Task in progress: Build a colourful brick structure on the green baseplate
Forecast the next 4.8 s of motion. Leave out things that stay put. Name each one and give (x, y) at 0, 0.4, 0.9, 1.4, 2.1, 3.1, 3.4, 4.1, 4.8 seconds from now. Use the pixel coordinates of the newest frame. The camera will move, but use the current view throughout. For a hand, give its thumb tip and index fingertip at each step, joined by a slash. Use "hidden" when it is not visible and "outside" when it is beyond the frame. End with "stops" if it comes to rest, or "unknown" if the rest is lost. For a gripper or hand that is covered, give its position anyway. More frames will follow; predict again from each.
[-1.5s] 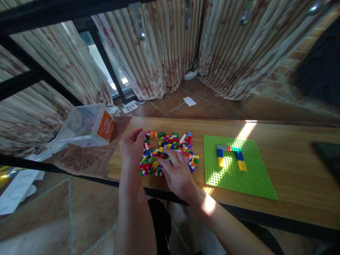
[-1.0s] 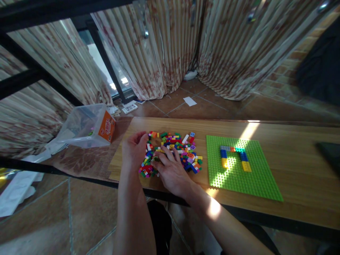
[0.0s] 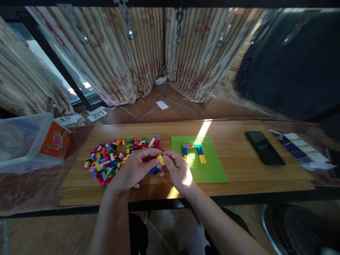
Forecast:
long yellow brick: (160, 159) (161, 165) (155, 173) (149, 180) stops
small yellow brick: hidden hidden hidden hidden hidden hidden (125, 155) (152, 155) hidden
left hand: (162, 161)/(166, 155) (141, 150)/(143, 146) (130, 147)/(132, 144) (158, 155)/(161, 150) (102, 162)/(106, 156) (107, 164)/(106, 154) (129, 162)/(129, 150) (155, 157)/(156, 157) (129, 156)/(130, 155)
right hand: (164, 155)/(161, 158) (163, 161)/(161, 166) (150, 166)/(150, 165) (165, 157)/(162, 156) (156, 167)/(156, 164) (155, 166)/(153, 163) (152, 165)/(150, 162) (154, 158)/(152, 155) (151, 163)/(145, 156)

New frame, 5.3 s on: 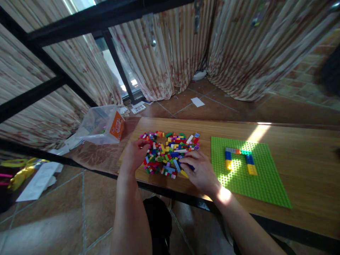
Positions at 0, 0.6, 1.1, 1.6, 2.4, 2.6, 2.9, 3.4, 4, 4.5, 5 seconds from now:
dark blue brick: hidden hidden (181, 154) (183, 153) (185, 150) (185, 153) (181, 150) (225, 159) (236, 167) (236, 166) hidden
left hand: (150, 145)/(152, 145) (173, 155)/(174, 154) (182, 156)/(181, 153) (182, 156)/(181, 154) (190, 156)/(188, 150) (188, 156)/(188, 152) (184, 155)/(183, 149) (211, 158)/(213, 154) (225, 166)/(232, 161) (224, 168)/(231, 162) (226, 173)/(235, 166)
right hand: (183, 164)/(178, 162) (189, 157)/(184, 156) (198, 156)/(196, 147) (192, 147)/(187, 151) (190, 149)/(186, 149) (190, 147)/(186, 149) (188, 149)/(183, 147) (227, 163)/(222, 158) (241, 168)/(237, 166) (239, 168)/(236, 167) (238, 167)/(236, 166)

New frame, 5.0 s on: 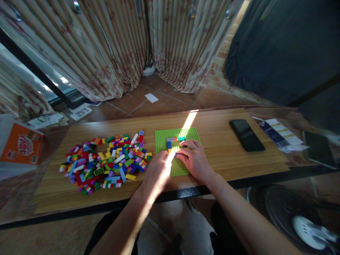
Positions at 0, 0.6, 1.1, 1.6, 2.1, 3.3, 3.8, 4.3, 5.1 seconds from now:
light blue brick: hidden hidden hidden hidden hidden (174, 155) (174, 155) (174, 155) (176, 143)
small purple brick: hidden hidden hidden hidden hidden hidden (172, 134) (191, 140) (188, 150)
left hand: (169, 163)/(175, 155) (169, 163)/(176, 155) (166, 164)/(175, 153) (185, 168)/(183, 153) (195, 174)/(186, 158) (130, 158)/(138, 158) (148, 155)/(154, 154) (172, 155)/(172, 147) (186, 154)/(184, 147)
right hand: (177, 155)/(176, 155) (178, 154)/(177, 154) (182, 150)/(181, 146) (193, 134)/(190, 134) (176, 141)/(175, 141) (142, 147)/(138, 146) (170, 138)/(169, 137) (190, 143)/(189, 141) (192, 152)/(185, 141)

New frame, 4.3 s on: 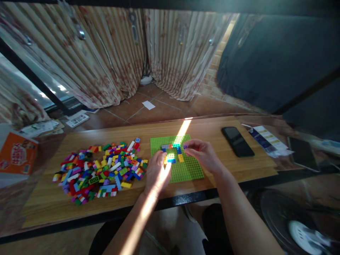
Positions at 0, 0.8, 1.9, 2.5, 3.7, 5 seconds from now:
light blue brick: (169, 161) (171, 151) stops
small purple brick: (185, 147) (183, 156) (182, 158) (185, 160) hidden (184, 161)
left hand: (168, 162)/(168, 154) (181, 161)/(179, 153) (181, 158)/(181, 152) (171, 157)/(171, 152) (183, 170)/(186, 160) (171, 162)/(172, 151)
right hand: (185, 150)/(184, 148) (187, 159)/(180, 149) (183, 161)/(180, 158) (187, 161)/(183, 159) (188, 156)/(186, 150) (194, 144)/(192, 140)

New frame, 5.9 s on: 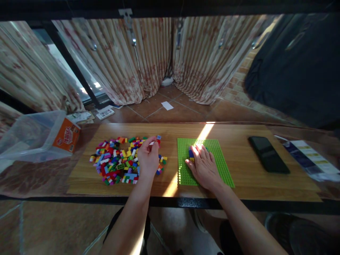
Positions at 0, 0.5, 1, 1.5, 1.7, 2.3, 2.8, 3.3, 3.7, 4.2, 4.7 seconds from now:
small orange brick: hidden hidden hidden (155, 151) (166, 152) (166, 155) (166, 156) (167, 160) (158, 152) (161, 152) (175, 153)
left hand: (156, 142)/(156, 137) (144, 145)/(146, 140) (152, 160)/(157, 155) (157, 154)/(159, 152) (167, 156)/(167, 152) (169, 157)/(167, 154) (168, 158)/(167, 155) (169, 160)/(169, 158) (159, 151)/(160, 148) (162, 151)/(162, 148) (173, 154)/(172, 152)
right hand: (187, 161)/(191, 148) (184, 159)/(191, 144) (186, 152)/(191, 142) (183, 150)/(182, 144) (170, 157)/(170, 150) (168, 155)/(165, 154) (168, 155)/(165, 155) (170, 157)/(168, 157) (167, 160)/(166, 162) (167, 157)/(165, 152) (175, 156)/(173, 151)

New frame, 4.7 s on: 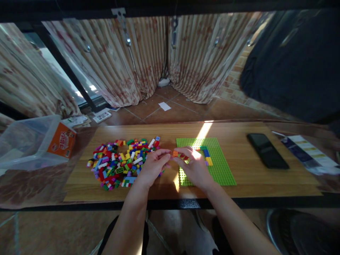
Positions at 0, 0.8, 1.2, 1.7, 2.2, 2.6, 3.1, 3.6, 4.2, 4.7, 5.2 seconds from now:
small orange brick: (175, 154) (206, 152) (203, 153) (203, 152) (203, 152) (202, 152) (202, 152) (204, 157) stops
left hand: (173, 155)/(172, 153) (187, 161)/(187, 159) (191, 164)/(190, 161) (189, 164)/(189, 161) (190, 164)/(190, 162) (190, 164)/(190, 161) (190, 165)/(190, 161) (190, 165)/(190, 161) (190, 165)/(190, 161) (190, 166)/(191, 163) (175, 152)/(175, 150)
right hand: (175, 157)/(173, 152) (205, 154)/(204, 152) (204, 156)/(201, 154) (205, 153)/(202, 149) (208, 148)/(206, 144) (203, 146)/(205, 143) (203, 154)/(201, 150) (207, 157)/(204, 157) (202, 156)/(207, 154) (202, 155)/(211, 156) (209, 148)/(212, 154)

